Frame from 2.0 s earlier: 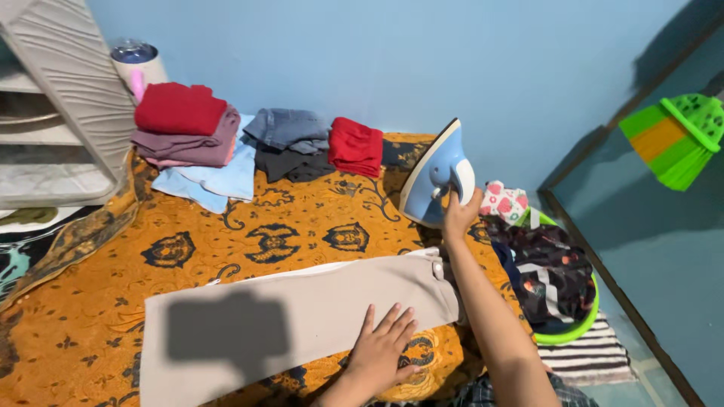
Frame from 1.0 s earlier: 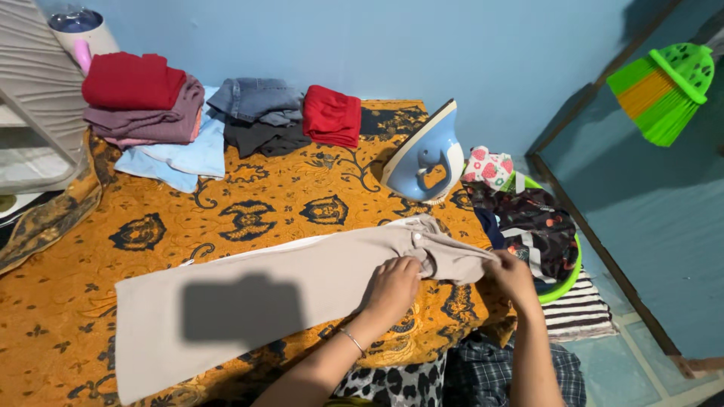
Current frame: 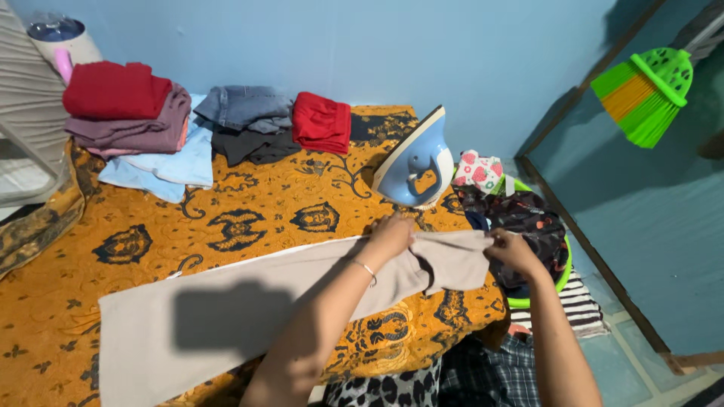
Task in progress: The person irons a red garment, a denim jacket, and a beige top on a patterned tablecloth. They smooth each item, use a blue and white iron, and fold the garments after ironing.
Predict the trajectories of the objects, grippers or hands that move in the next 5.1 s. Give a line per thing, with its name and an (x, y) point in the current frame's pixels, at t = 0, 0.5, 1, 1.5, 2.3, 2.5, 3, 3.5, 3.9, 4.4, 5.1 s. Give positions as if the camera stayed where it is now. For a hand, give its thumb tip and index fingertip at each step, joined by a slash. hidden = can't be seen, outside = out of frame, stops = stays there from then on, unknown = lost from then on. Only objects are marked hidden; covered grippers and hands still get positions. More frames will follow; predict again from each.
blue and white iron: (415, 165) (415, 165) (415, 165) (415, 165) (415, 165) (415, 165) (412, 168) (427, 194) (349, 299) (339, 296) (302, 318)
beige garment: (296, 296) (283, 295) (230, 320) (249, 317) (251, 324) (256, 321) (251, 313) (227, 320) (214, 325) (190, 329) (164, 352)
left hand: (413, 240)/(412, 226) (370, 227)/(390, 229) (292, 281)/(294, 272) (267, 286)/(263, 279) (271, 282)/(253, 269) (267, 283)/(245, 263) (265, 300)/(258, 271) (283, 320)/(281, 317) (289, 329)/(274, 314) (267, 334)/(263, 330) (239, 327)/(238, 312)
right hand: (488, 252)/(489, 237) (446, 227)/(448, 197) (353, 322)/(355, 276) (349, 329)/(351, 285) (359, 280)/(368, 247) (336, 290)/(342, 249) (422, 190)/(430, 180) (449, 194)/(452, 195) (347, 280)/(355, 259) (331, 279)/(342, 254) (293, 310)/(287, 283)

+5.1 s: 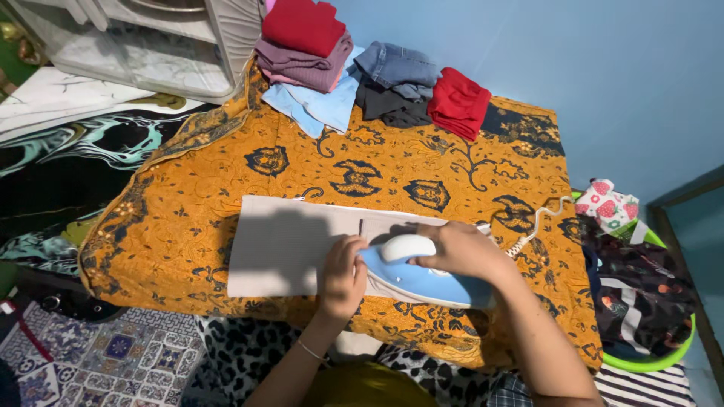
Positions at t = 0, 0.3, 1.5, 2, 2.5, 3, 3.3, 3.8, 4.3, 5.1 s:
blue and white iron: (424, 271) (443, 275) (584, 235) (580, 243) (425, 219) (286, 245) (315, 259) (447, 255) (549, 258) (339, 239)
beige garment: (334, 243) (334, 243) (359, 249) (319, 243) (299, 240) (288, 263) (284, 233) (283, 226) (350, 229) (339, 265)
left hand: (362, 258)/(365, 245) (378, 258)/(364, 229) (486, 261)/(492, 246) (299, 252)/(270, 228) (266, 255)/(240, 222) (259, 273)/(215, 241) (257, 264)/(224, 239) (255, 209)/(222, 162) (417, 247)/(452, 208) (287, 216)/(284, 208)
right hand: (414, 262)/(413, 236) (434, 257)/(445, 236) (591, 259)/(618, 252) (601, 248)/(628, 243) (452, 207)/(453, 185) (296, 233)/(297, 209) (329, 249)/(322, 230) (467, 240)/(467, 227) (571, 247)/(581, 231) (332, 231)/(338, 203)

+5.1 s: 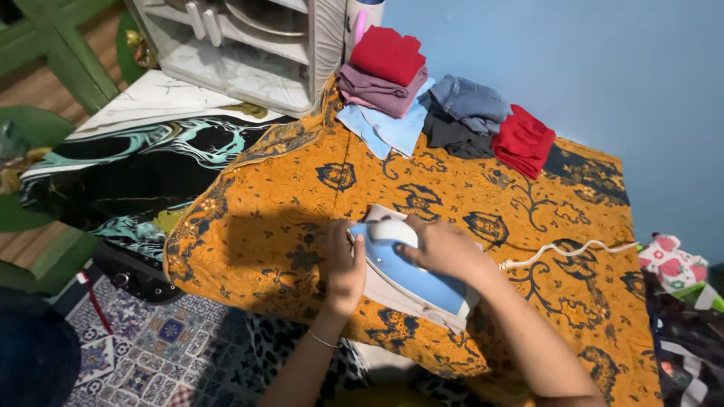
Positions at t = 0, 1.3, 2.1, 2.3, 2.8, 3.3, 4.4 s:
blue and white iron: (409, 263) (527, 294) (597, 262) (603, 256) stops
beige garment: (402, 288) (416, 272) (421, 269) (422, 269) (408, 254) (503, 71) (477, 87)
left hand: (360, 232)/(357, 224) (397, 248)/(376, 211) (406, 240)/(414, 209) (413, 232)/(419, 202) (381, 233)/(385, 191) (468, 49)/(476, 31) (506, 307)/(504, 307)
right hand: (400, 253)/(407, 227) (557, 287)/(564, 274) (602, 280)/(616, 273) (613, 306)/(646, 311) (450, 259)/(470, 235) (555, 90)/(563, 76) (602, 327)/(594, 320)

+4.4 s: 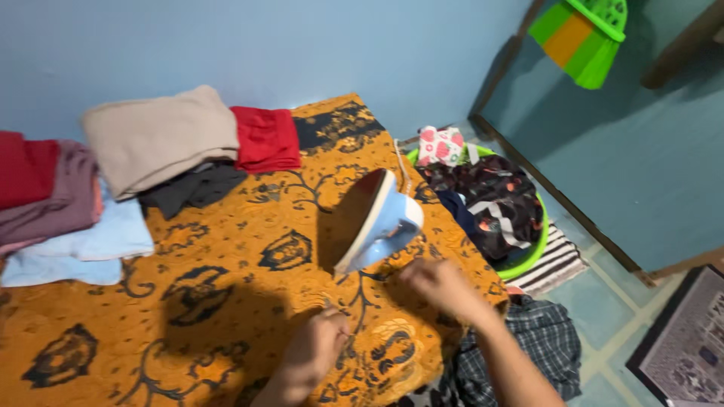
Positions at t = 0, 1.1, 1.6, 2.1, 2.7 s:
navy blue garment: (458, 213) (522, 185) (315, 376) (191, 398) outside
left hand: (340, 331)/(340, 333) (455, 289)/(441, 247) (274, 382)/(261, 354) outside outside
right hand: (412, 278)/(405, 273) (547, 186)/(525, 174) (396, 285)/(347, 273) (290, 391)/(276, 373) (306, 400)/(281, 367)

